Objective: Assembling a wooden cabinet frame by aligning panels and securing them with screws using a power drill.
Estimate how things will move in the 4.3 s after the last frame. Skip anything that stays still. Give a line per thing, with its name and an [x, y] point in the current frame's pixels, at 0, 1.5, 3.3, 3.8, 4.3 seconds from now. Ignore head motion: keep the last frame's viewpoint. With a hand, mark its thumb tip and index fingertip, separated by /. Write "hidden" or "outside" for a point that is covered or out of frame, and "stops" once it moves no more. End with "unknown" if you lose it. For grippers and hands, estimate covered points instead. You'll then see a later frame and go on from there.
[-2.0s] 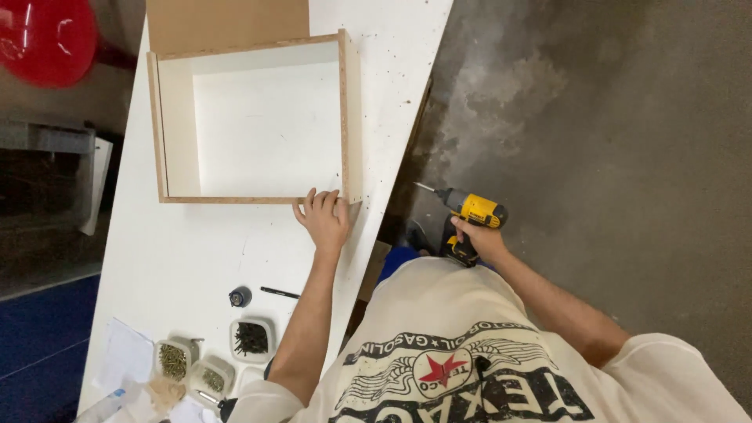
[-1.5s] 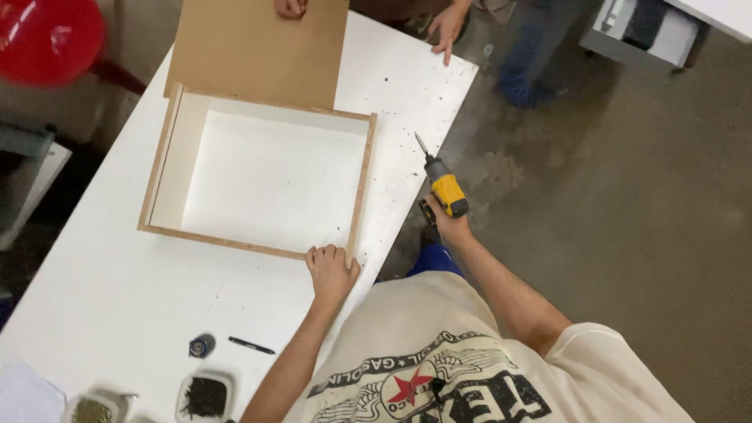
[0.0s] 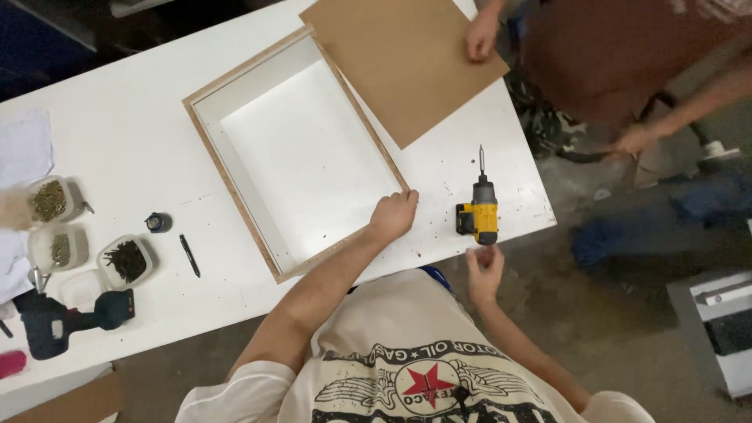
white wooden cabinet frame: [300, 153] [181, 177] [236, 222] stops
brown hardboard panel: [405, 59] [405, 59] outside [280, 54] [146, 161]
left hand: [413, 208]/[411, 205] [168, 157]/[170, 152] [221, 253]/[231, 265] outside outside
right hand: [466, 252]/[486, 244] [350, 152]/[351, 172] outside unknown

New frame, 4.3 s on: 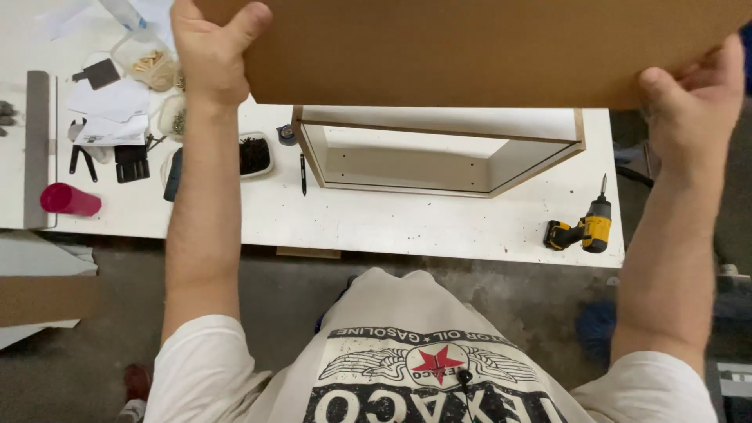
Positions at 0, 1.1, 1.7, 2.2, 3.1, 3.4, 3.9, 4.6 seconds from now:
brown hardboard panel: [464, 47] [476, 51] [423, 55] [423, 86] [430, 138] [428, 146] [428, 149] [426, 157]
left hand: [269, 5]/outside [315, 65]/[302, 42] [303, 80]/[276, 49] [323, 127]/[309, 110] [319, 131]/[306, 120] [323, 130]/[309, 118] [322, 131]/[308, 119] [370, 118]/[358, 105]
right hand: [644, 69]/[687, 28] [586, 118]/[616, 110] [578, 127]/[587, 112] [553, 145]/[570, 144] [556, 150]/[571, 149] [556, 148]/[573, 143] [557, 149]/[572, 142] [480, 184]/[483, 190]

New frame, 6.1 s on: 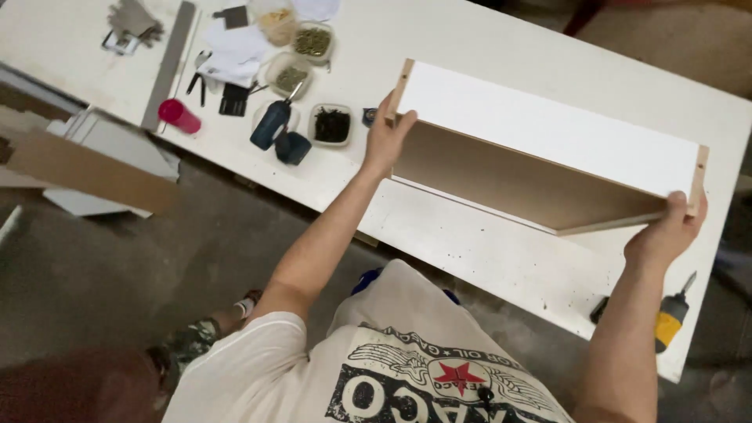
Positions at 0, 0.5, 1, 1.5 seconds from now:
white wooden cabinet frame: [543, 155] [483, 144] hidden hidden
brown hardboard panel: [511, 179] [463, 185] hidden hidden
left hand: [414, 111]/[393, 92] [293, 321]/[297, 328] outside outside
right hand: [674, 195]/[693, 182] [367, 290]/[365, 289] outside outside

